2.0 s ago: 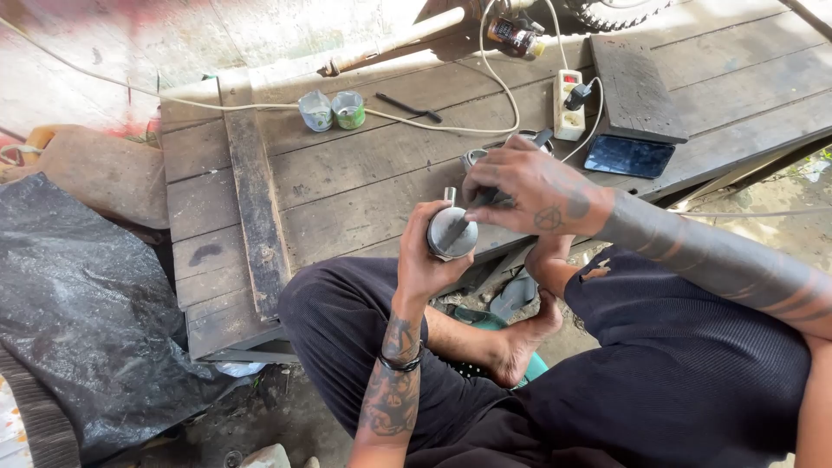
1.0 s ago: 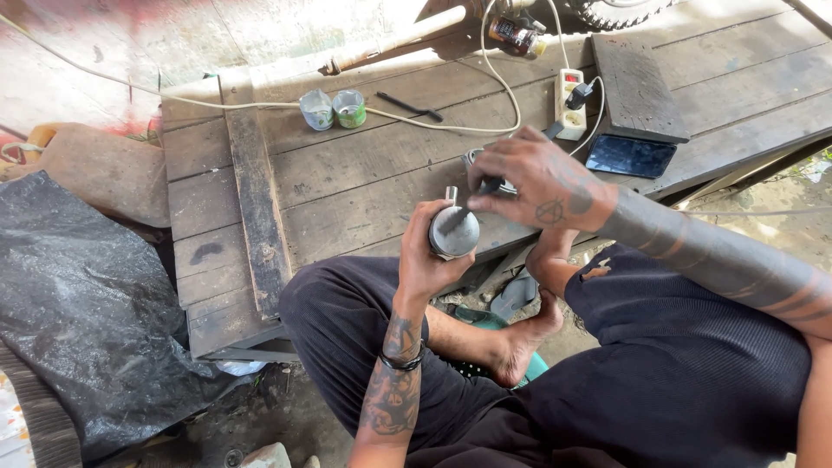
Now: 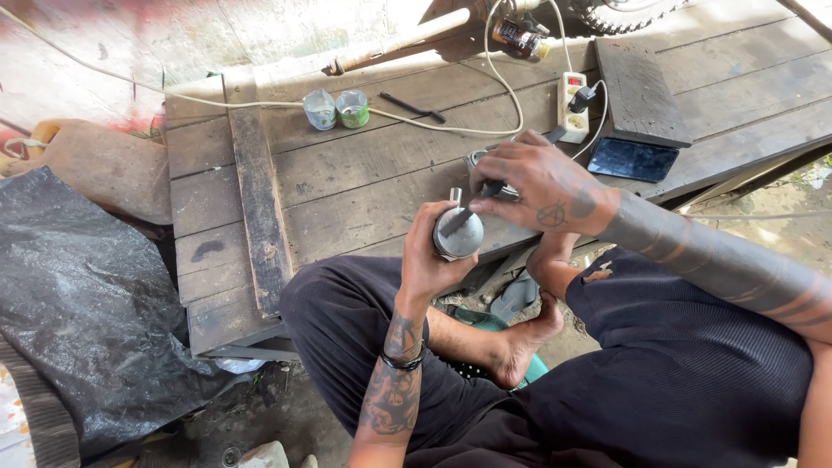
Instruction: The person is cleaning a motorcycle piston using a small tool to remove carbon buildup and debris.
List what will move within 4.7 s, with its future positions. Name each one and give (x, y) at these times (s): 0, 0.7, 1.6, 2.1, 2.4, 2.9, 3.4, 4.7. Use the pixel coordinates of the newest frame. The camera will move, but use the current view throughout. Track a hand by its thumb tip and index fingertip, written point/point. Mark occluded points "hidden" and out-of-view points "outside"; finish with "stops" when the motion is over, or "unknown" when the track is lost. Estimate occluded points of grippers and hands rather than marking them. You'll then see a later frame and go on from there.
small black wire brush: (489, 191) (486, 208) (485, 197) (482, 204) (483, 200) (483, 206) (484, 204) (489, 194)
right hand: (471, 211)/(481, 188) (469, 228)/(481, 203) (471, 217)/(476, 194) (466, 225)/(471, 201) (471, 221)/(474, 198) (469, 229)/(472, 201) (470, 225)/(473, 202) (475, 212)/(478, 190)

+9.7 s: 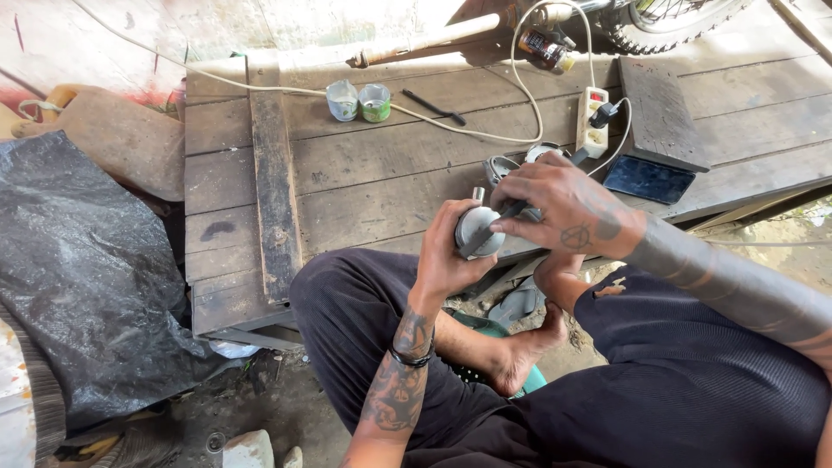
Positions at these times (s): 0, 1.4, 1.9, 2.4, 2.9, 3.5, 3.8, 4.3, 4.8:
small black wire brush: (511, 209) (512, 212) (516, 205) (521, 196) (518, 202) (523, 195) (523, 195) (524, 195) (518, 201)
right hand: (494, 229)/(499, 209) (498, 234)/(503, 211) (500, 223)/(504, 201) (505, 215)/(509, 192) (503, 217)/(505, 199) (510, 210)/(513, 188) (507, 213)/(513, 191) (506, 211)/(509, 192) (500, 221)/(503, 200)

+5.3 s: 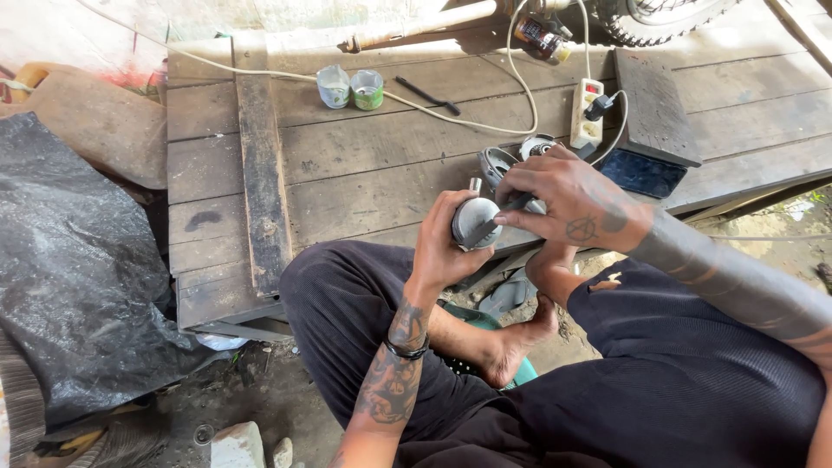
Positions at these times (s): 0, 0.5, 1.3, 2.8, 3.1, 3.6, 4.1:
small black wire brush: (512, 204) (520, 200) (512, 223) (515, 198) (519, 190) (520, 197) (518, 205)
right hand: (496, 224)/(505, 200) (501, 210)/(506, 202) (509, 206)/(515, 211) (503, 215)/(512, 197) (509, 205)/(515, 186) (504, 211)/(511, 196) (500, 225)/(505, 208)

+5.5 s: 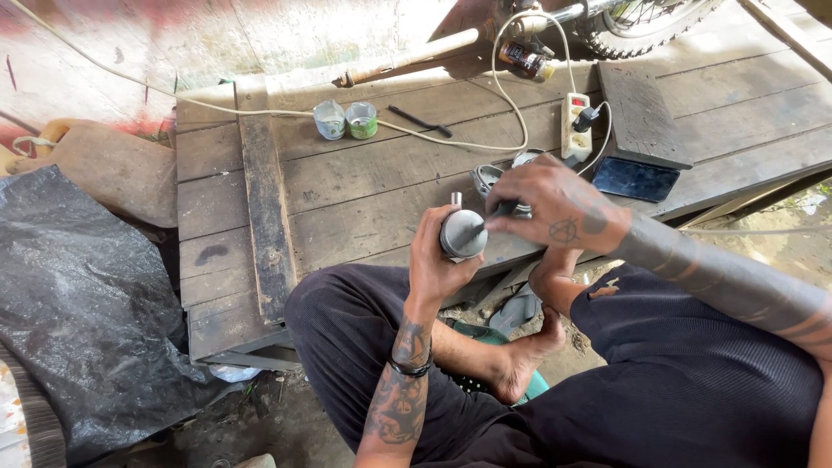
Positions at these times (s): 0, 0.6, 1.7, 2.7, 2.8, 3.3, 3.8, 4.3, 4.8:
right hand: (485, 227)/(496, 211) (490, 219)/(499, 203) (492, 215)/(497, 205) (487, 239)/(493, 226) (493, 212)/(501, 199) (488, 225)/(495, 209) (484, 240)/(489, 222) (485, 243)/(496, 232) (490, 237)/(498, 230)

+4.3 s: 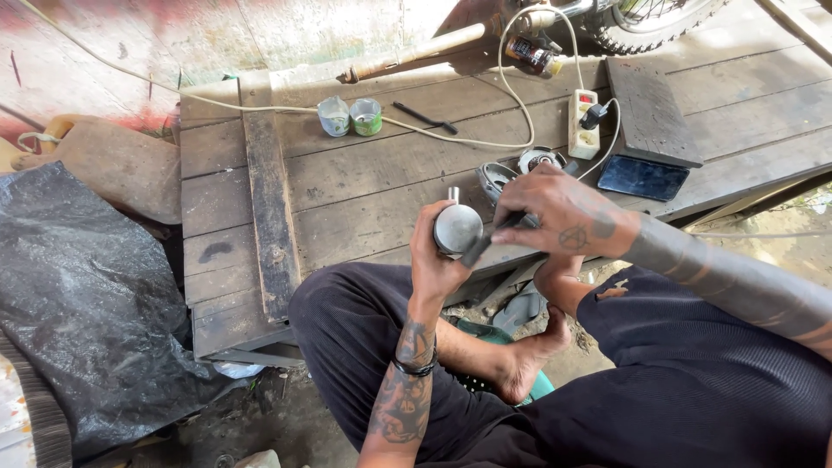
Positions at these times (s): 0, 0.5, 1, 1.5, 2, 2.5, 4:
left hand: (486, 238)/(455, 200) (483, 243)/(456, 199) (481, 240)/(454, 197) (480, 247)/(456, 205) (478, 244)/(454, 203) (476, 240)/(452, 201) (465, 243)/(441, 205)
right hand: (491, 241)/(501, 229) (495, 235)/(504, 228) (503, 227)/(511, 222) (503, 229)/(514, 223) (503, 230)/(512, 223) (507, 221)/(519, 217) (501, 226)/(513, 219)

